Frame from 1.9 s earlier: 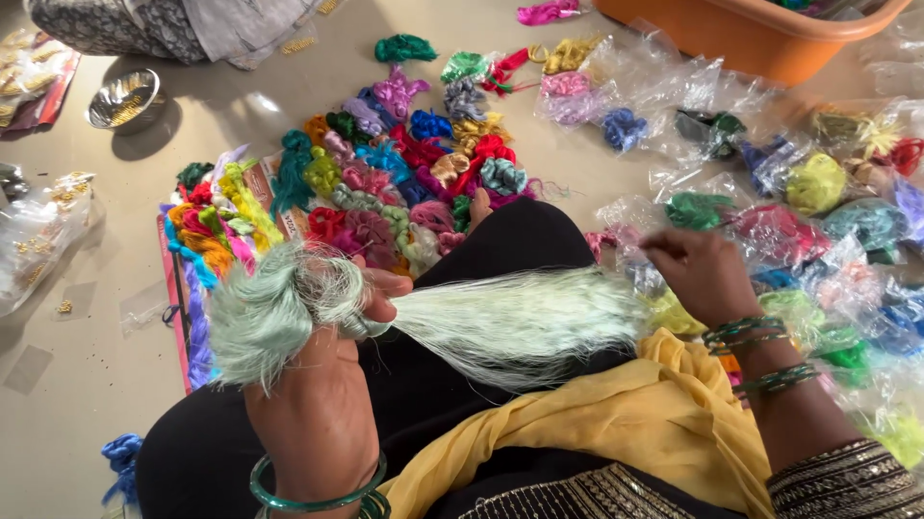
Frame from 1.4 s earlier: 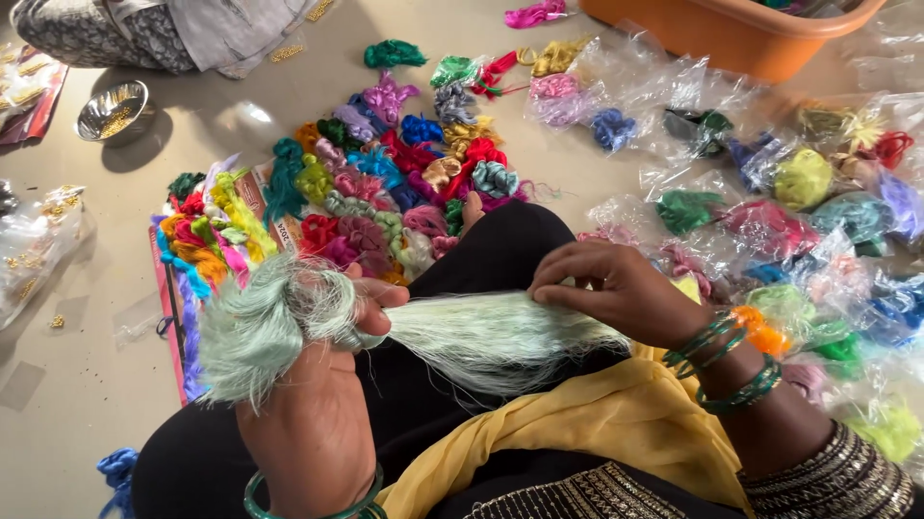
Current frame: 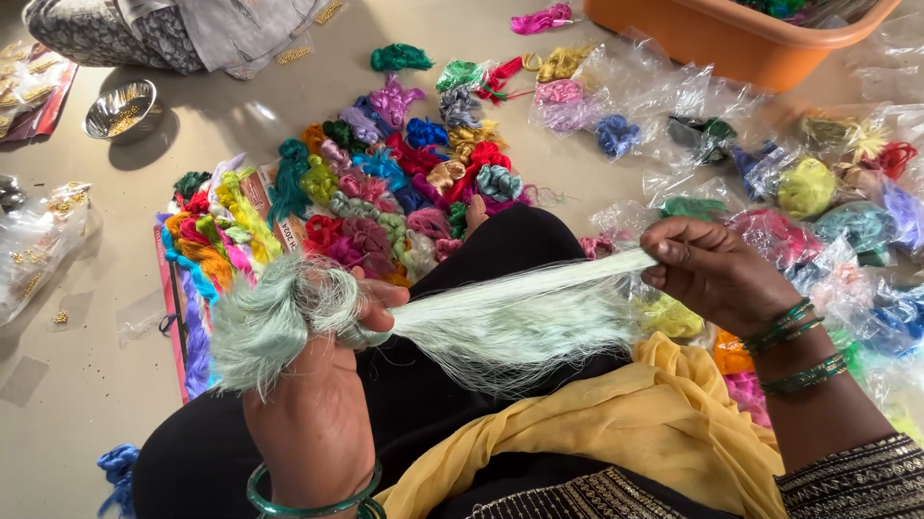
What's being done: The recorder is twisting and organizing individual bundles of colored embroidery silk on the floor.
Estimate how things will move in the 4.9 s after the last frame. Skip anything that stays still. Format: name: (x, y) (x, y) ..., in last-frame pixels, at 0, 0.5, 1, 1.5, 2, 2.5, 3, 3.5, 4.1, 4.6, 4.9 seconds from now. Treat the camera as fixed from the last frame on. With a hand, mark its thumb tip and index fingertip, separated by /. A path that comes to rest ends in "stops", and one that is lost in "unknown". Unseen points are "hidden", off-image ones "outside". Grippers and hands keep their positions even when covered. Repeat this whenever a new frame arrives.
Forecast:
pale mint green silk thread bundle: (410, 319) (406, 319) (386, 314) (405, 321) (406, 315) (423, 307) (406, 300) (406, 306) (399, 302) (417, 312) (434, 306)
left hand: (326, 305)/(342, 292) (317, 303)/(331, 282) (282, 297)/(296, 278) (310, 305)/(330, 287) (308, 300)/(322, 282) (337, 296)/(346, 281) (292, 291)/(307, 274) (309, 294)/(328, 279) (285, 283)/(308, 272) (298, 306)/(342, 315) (329, 315)/(368, 314)
right hand: (671, 244)/(657, 241) (633, 273)/(625, 264) (663, 254)/(653, 249) (427, 404)/(403, 232) (540, 324)/(510, 292) (643, 274)/(634, 255) (603, 282)/(583, 248) (597, 277)/(584, 244) (676, 242)/(666, 237) (456, 322)/(418, 295) (494, 290)/(483, 280)

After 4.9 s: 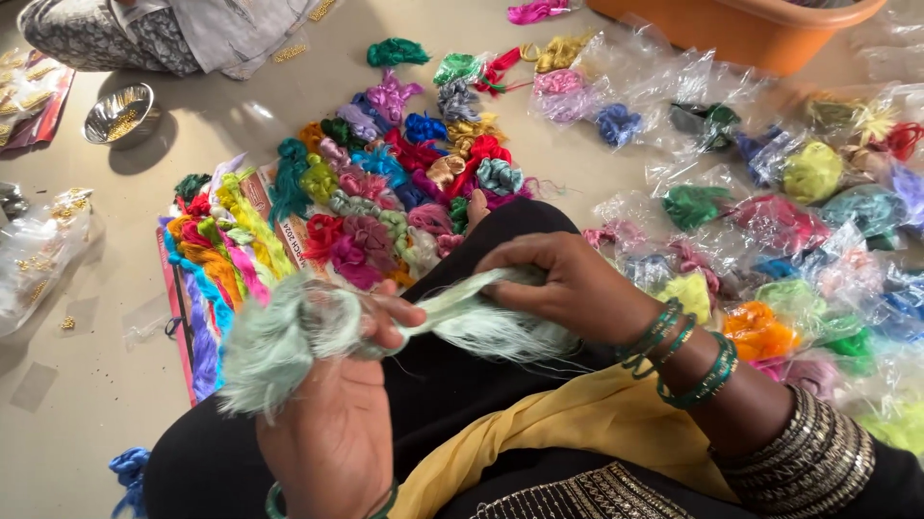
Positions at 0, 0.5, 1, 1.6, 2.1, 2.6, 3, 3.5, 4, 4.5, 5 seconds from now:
pale mint green silk thread bundle: (430, 311) (462, 316) (455, 314) (465, 311) (479, 318) (463, 322) (440, 329) (426, 321) (444, 321) (464, 342) (458, 310)
left hand: (323, 324)/(362, 322) (365, 316)/(399, 313) (366, 316)/(385, 302) (384, 321)/(397, 303) (407, 327)/(425, 302) (381, 317)/(393, 300) (353, 314)/(374, 309) (333, 317)/(345, 297) (380, 327)/(408, 308) (361, 323)/(389, 318) (322, 311)/(344, 309)
right hand: (492, 293)/(481, 282) (534, 301)/(515, 270) (539, 299)/(511, 300) (555, 301)/(533, 288) (530, 321)/(535, 273) (568, 311)/(551, 305) (592, 303)/(572, 272) (639, 272)/(630, 266) (414, 419)/(392, 226) (540, 349)/(539, 352) (658, 276)/(678, 298)

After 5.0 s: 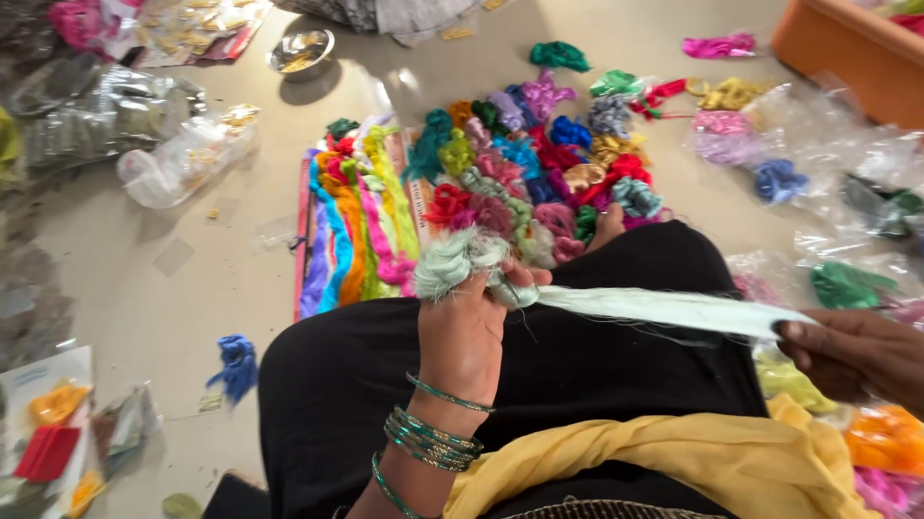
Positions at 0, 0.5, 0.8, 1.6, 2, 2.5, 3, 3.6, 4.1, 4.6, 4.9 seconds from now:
pale mint green silk thread bundle: (577, 300) (571, 308) (564, 320) (578, 312) (564, 306) (583, 327) (524, 293) (545, 311) (588, 309) (549, 311) (545, 316)
left hand: (484, 256)/(502, 260) (507, 290)/(537, 278) (521, 275)/(526, 260) (493, 271)/(507, 275) (497, 261)/(512, 267) (513, 275)/(529, 274) (437, 251)/(457, 250) (467, 258)/(492, 262) (500, 272)/(514, 272) (481, 268)/(498, 272) (474, 265)/(490, 268)
right hand: (789, 330)/(806, 359) (565, 354)/(546, 231) (566, 352)/(549, 301) (764, 362)/(775, 343) (673, 375)/(670, 323) (715, 379)/(698, 359) (627, 320)/(609, 269) (595, 346)/(575, 336) (785, 329)/(773, 340) (678, 268)/(663, 236) (561, 353)/(564, 329)

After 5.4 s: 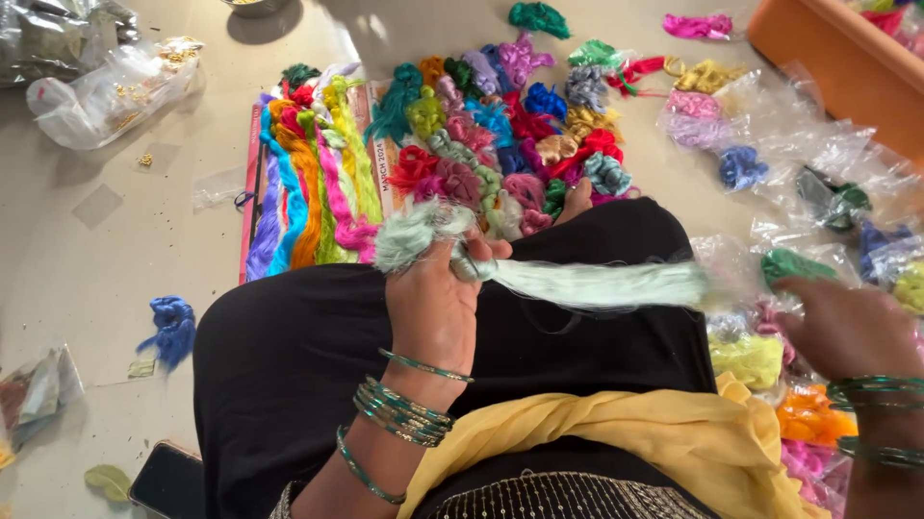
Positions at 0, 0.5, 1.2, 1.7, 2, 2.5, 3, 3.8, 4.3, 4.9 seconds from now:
pale mint green silk thread bundle: (525, 278) (529, 272) (533, 296) (537, 307) (524, 288) (521, 279) (527, 283) (553, 281) (530, 281) (528, 279)
left hand: (446, 223)/(465, 227) (442, 220)/(463, 224) (453, 228)/(472, 235) (456, 230)/(473, 234) (438, 223)/(456, 226) (434, 226)/(454, 227) (441, 232)/(467, 234) (467, 232)/(484, 232) (435, 230)/(446, 227) (436, 234)/(452, 231)
right hand: (781, 308)/(776, 292) (579, 342)/(565, 310) (669, 359)/(663, 362) (605, 367)/(574, 334) (650, 349)/(632, 346) (744, 304)/(726, 303) (656, 236)/(632, 159) (716, 313)/(705, 338) (753, 297)/(739, 319) (653, 302)/(644, 231)

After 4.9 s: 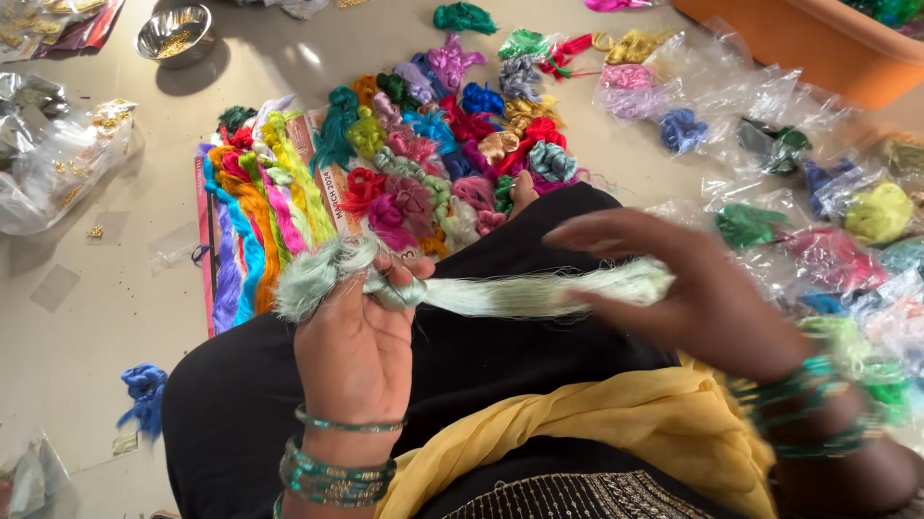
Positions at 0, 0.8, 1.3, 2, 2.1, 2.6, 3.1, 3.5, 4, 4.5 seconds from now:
pale mint green silk thread bundle: (459, 296) (500, 274) (470, 282) (446, 300) (441, 300) (420, 259) (475, 241) (422, 204) (288, 215) (243, 180)
left hand: (358, 266)/(374, 261) (402, 262)/(421, 253) (373, 257)/(391, 251) (421, 283)/(425, 252) (422, 286)/(419, 255) (361, 242)/(395, 254) (315, 231)/(331, 217) (310, 245)/(322, 234) (285, 249)/(288, 231) (292, 188)/(224, 138)
right hand: (578, 303)/(560, 233) (684, 259)/(674, 229) (753, 272)/(747, 255) (428, 342)/(407, 226) (421, 339)/(389, 248) (444, 277)/(437, 261) (379, 200)/(392, 201) (342, 138)/(333, 134) (189, 82)/(215, 107) (204, 131)/(237, 148)

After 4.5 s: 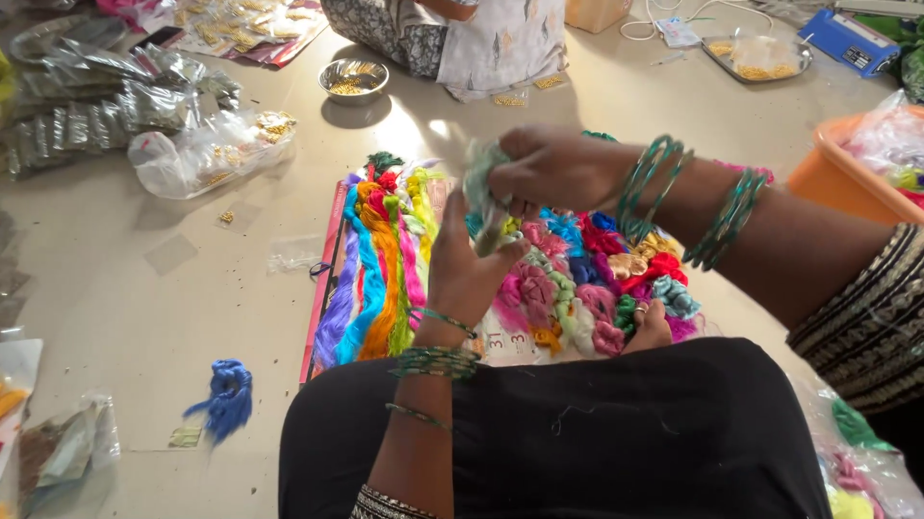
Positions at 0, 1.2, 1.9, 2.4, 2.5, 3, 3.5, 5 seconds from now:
pale mint green silk thread bundle: (488, 223) (535, 252) (516, 229) (573, 228) (580, 233) (622, 193) (677, 264) (628, 281)
left hand: (528, 242)/(480, 184) (523, 321)/(513, 315) (558, 241)/(562, 228) (538, 265)/(546, 287) (546, 274)/(551, 295) (557, 286)/(548, 279) (559, 355)/(559, 349) (555, 342)/(558, 340)
right hand: (488, 177)/(496, 196) (534, 168)/(544, 195) (506, 205)/(518, 230) (653, 117)/(651, 151) (669, 123)/(662, 152) (698, 59)/(682, 92) (765, 130)/(754, 158) (666, 211)/(674, 236)

